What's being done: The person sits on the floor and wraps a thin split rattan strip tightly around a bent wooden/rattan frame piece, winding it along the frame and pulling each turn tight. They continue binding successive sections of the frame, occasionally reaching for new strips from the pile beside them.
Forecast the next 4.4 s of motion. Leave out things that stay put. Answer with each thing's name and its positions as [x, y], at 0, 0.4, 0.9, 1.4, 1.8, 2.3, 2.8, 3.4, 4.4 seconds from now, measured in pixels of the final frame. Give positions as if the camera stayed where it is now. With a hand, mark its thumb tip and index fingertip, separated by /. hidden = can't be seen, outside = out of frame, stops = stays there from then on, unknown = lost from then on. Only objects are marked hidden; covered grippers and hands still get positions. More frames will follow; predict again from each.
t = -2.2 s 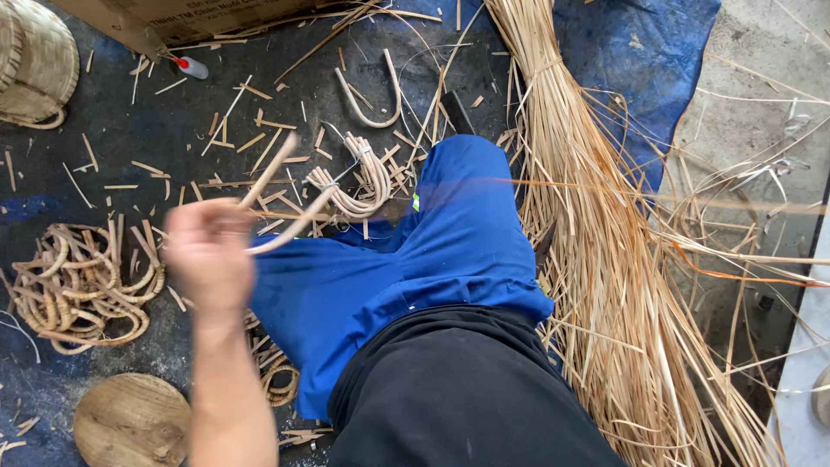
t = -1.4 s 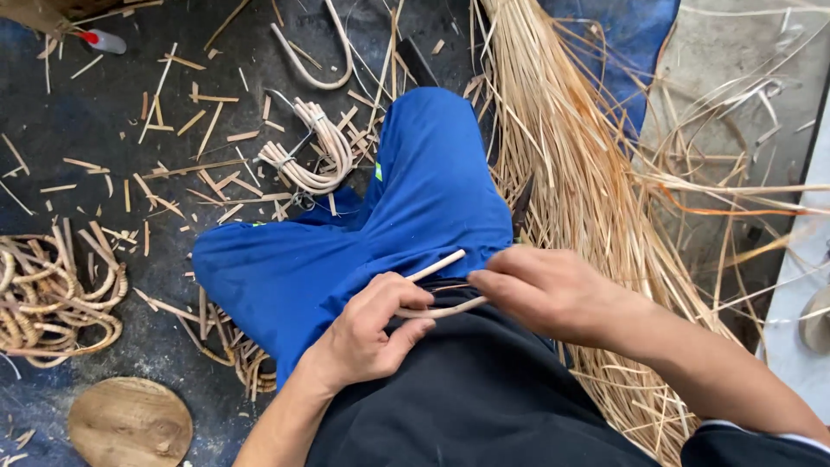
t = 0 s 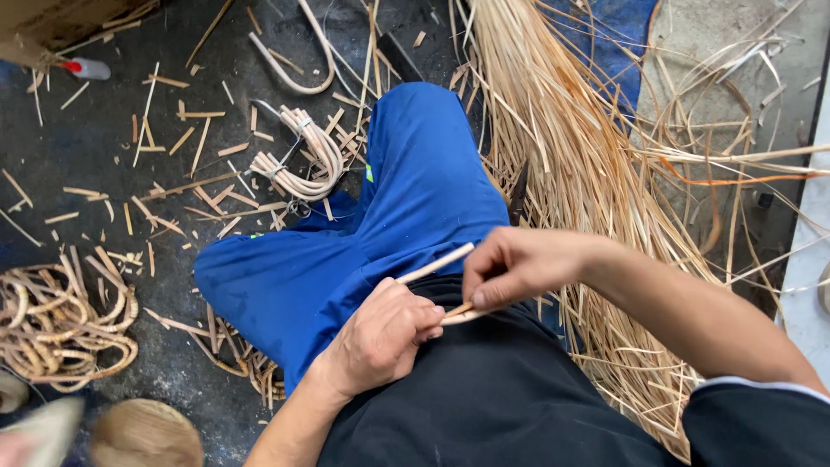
U-shaped rattan frame piece: [421, 296] [433, 263] [428, 250] [431, 257] [436, 275] [425, 264] [419, 254] [413, 266] [417, 279]
thin split rattan strip: [456, 310] [472, 316] [492, 322] [507, 341] [468, 116] [448, 156] [430, 291] [421, 272] [498, 351]
left hand: [435, 321]/[433, 312] [429, 278]/[423, 273] [417, 259]/[413, 254] [418, 267]/[416, 262] [437, 279]/[437, 274] [416, 268]/[416, 264] [409, 258]/[411, 255] [404, 267]/[409, 262] [421, 277]/[427, 280]
right hand: [474, 303]/[469, 304] [458, 278]/[440, 281] [471, 296]/[455, 285] [457, 289]/[441, 273] [421, 259]/[434, 267] [630, 176]/[644, 187] [445, 317]/[457, 305] [443, 310]/[427, 294] [438, 292]/[429, 280]

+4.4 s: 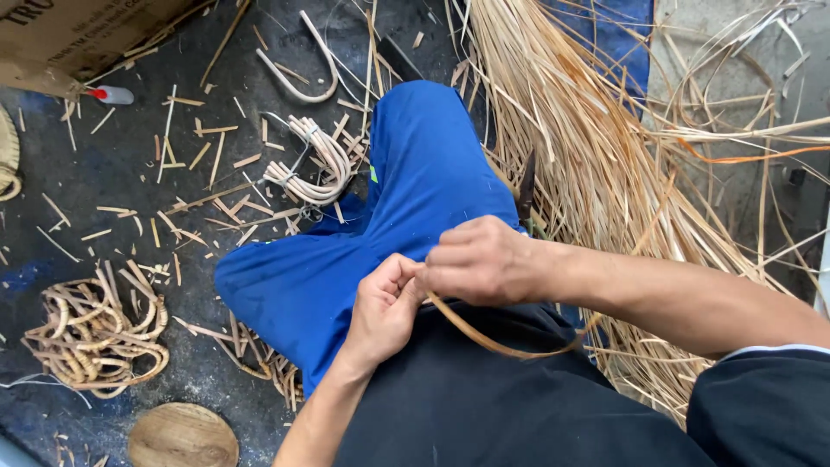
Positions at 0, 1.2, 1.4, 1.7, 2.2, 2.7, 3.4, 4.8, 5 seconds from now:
U-shaped rattan frame piece: [420, 276] [432, 277] [434, 268] [431, 264] [429, 285] [433, 282] [449, 284] [450, 286] [458, 291]
thin split rattan strip: [499, 348] [478, 166] [480, 190] [499, 230] [500, 238] [515, 314] [460, 181] [508, 256] [485, 226]
left hand: [424, 274]/[430, 277] [424, 281]/[428, 278] [425, 272]/[429, 270] [420, 266]/[422, 267] [418, 287]/[422, 282] [425, 280]/[428, 280] [439, 289]/[444, 274] [443, 297]/[439, 289] [446, 295]/[450, 279]
right hand: [437, 289]/[427, 278] [612, 177]/[608, 173] [528, 227]/[533, 226] [457, 301]/[437, 287] [451, 302]/[438, 291] [439, 272]/[436, 262] [431, 267]/[449, 283] [440, 267]/[454, 266] [438, 273]/[462, 293]

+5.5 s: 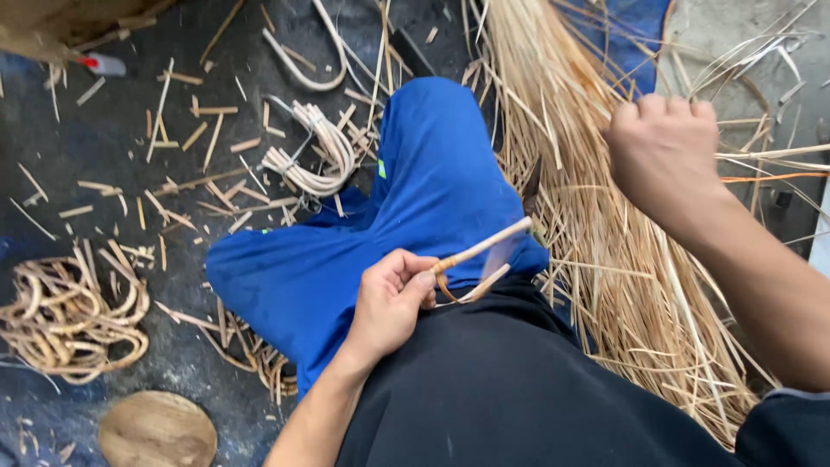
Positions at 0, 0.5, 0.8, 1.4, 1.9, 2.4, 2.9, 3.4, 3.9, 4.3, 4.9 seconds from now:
U-shaped rattan frame piece: [441, 269] [441, 284] [463, 285] [445, 269] [449, 281] [459, 270] [451, 257] [387, 249] [385, 271] [406, 274] [389, 251]
thin split rattan strip: [486, 279] [519, 359] [535, 200] [498, 288] [506, 298] [477, 221] [456, 253] [457, 320] [472, 342] [476, 231] [430, 307]
left hand: [429, 274]/[436, 268] [447, 287]/[451, 286] [455, 293]/[452, 286] [436, 272]/[440, 270] [459, 294]/[458, 291] [450, 275]/[458, 263] [441, 264]/[446, 259] [375, 257]/[380, 250] [399, 278]/[402, 277] [397, 281]/[397, 274] [379, 255]/[386, 245]
right hand: [600, 153]/[602, 153] [453, 295]/[448, 280] [445, 263]/[464, 273] [599, 173]/[595, 171] [458, 275]/[451, 264] [490, 224]/[511, 240] [474, 282]/[462, 265] [412, 289]/[393, 272] [401, 281]/[401, 267] [387, 248]/[405, 255] [432, 260]/[421, 246]

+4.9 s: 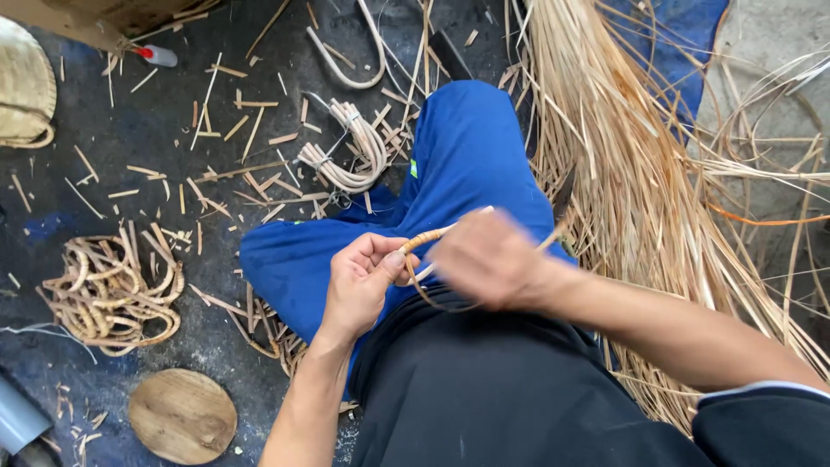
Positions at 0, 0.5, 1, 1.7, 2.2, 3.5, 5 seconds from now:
U-shaped rattan frame piece: [410, 249] [422, 267] [413, 257] [421, 262] [421, 250] [419, 233] [420, 222]
thin split rattan strip: [447, 307] [482, 252] [469, 202] [461, 272] [485, 208] [592, 211] [513, 186]
left hand: [400, 252]/[407, 243] [420, 275]/[418, 270] [400, 259]/[404, 252] [422, 263]/[423, 259] [409, 251]/[414, 242] [409, 237]/[414, 229] [410, 227]/[416, 218]
right hand: [453, 260]/[445, 246] [409, 249]/[416, 244] [478, 194]/[485, 175] [428, 258]/[425, 249] [466, 206]/[466, 193] [460, 207]/[463, 212] [468, 228]/[460, 219]

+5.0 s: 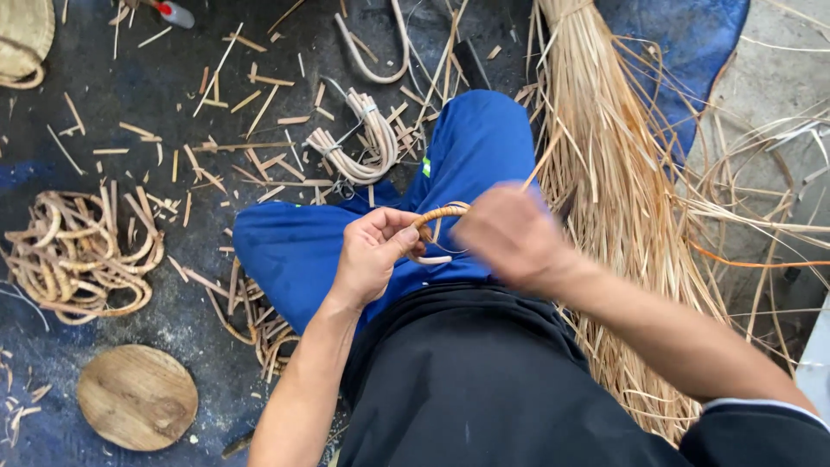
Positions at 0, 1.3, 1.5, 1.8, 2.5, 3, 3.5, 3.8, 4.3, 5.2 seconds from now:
U-shaped rattan frame piece: [423, 223] [418, 224] [434, 228] [446, 245] [408, 216] [428, 240] [455, 240] [436, 227] [425, 223] [426, 222]
thin split rattan strip: [519, 195] [484, 283] [448, 221] [517, 265] [475, 162] [527, 166] [473, 218] [465, 194] [405, 202] [437, 188]
left hand: [412, 227]/[418, 219] [407, 230]/[412, 222] [430, 232]/[435, 224] [454, 254]/[456, 248] [399, 220]/[403, 214] [438, 241]/[440, 234] [446, 244]/[451, 231] [428, 233]/[432, 222] [421, 229]/[422, 219] [418, 235]/[418, 225]
right hand: [475, 230]/[470, 219] [501, 268]/[488, 249] [451, 271]/[432, 256] [456, 240]/[453, 227] [583, 158]/[582, 160] [444, 248]/[432, 239] [443, 213]/[457, 222] [486, 186]/[476, 161] [456, 229]/[456, 207] [496, 146]/[474, 140]

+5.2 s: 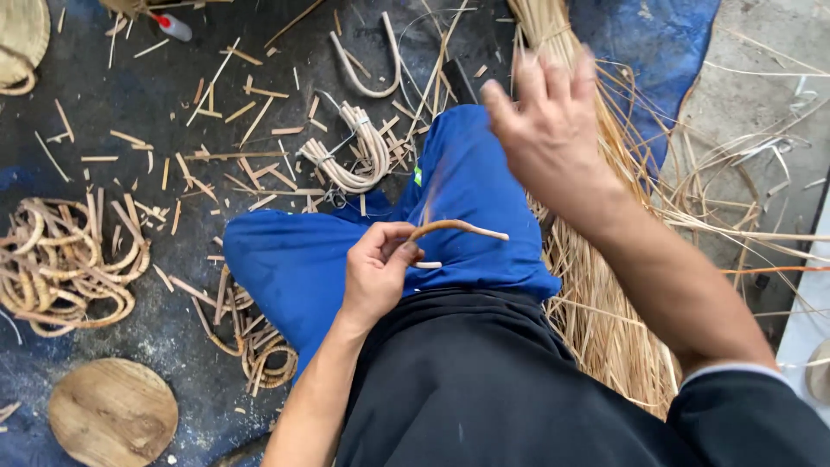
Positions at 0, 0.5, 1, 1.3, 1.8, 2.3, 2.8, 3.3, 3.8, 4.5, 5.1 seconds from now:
U-shaped rattan frame piece: [420, 233] [426, 241] [420, 293] [413, 309] [402, 303] [390, 322] [385, 328] [400, 350] [393, 308] [400, 293] [385, 263]
thin split rattan strip: [431, 201] [489, 190] [443, 227] [458, 231] [446, 205] [430, 261] [378, 251] [442, 251] [374, 204] [403, 292] [404, 286]
left hand: [412, 246]/[413, 237] [420, 259]/[418, 249] [413, 320]/[426, 293] [419, 337]/[422, 323] [407, 312]/[411, 303] [390, 328]/[389, 321] [390, 330]/[387, 320] [405, 354]/[402, 345] [408, 305]/[404, 292] [400, 307]/[393, 286] [366, 279]/[364, 265]
right hand: [490, 159]/[470, 153] [428, 250]/[430, 251] [427, 331]/[430, 318] [442, 340]/[438, 325] [446, 293]/[426, 265] [450, 227]/[454, 216] [423, 295]/[403, 257] [441, 155]/[435, 162] [433, 274]/[415, 254] [423, 294]/[402, 299] [423, 300]/[423, 298]

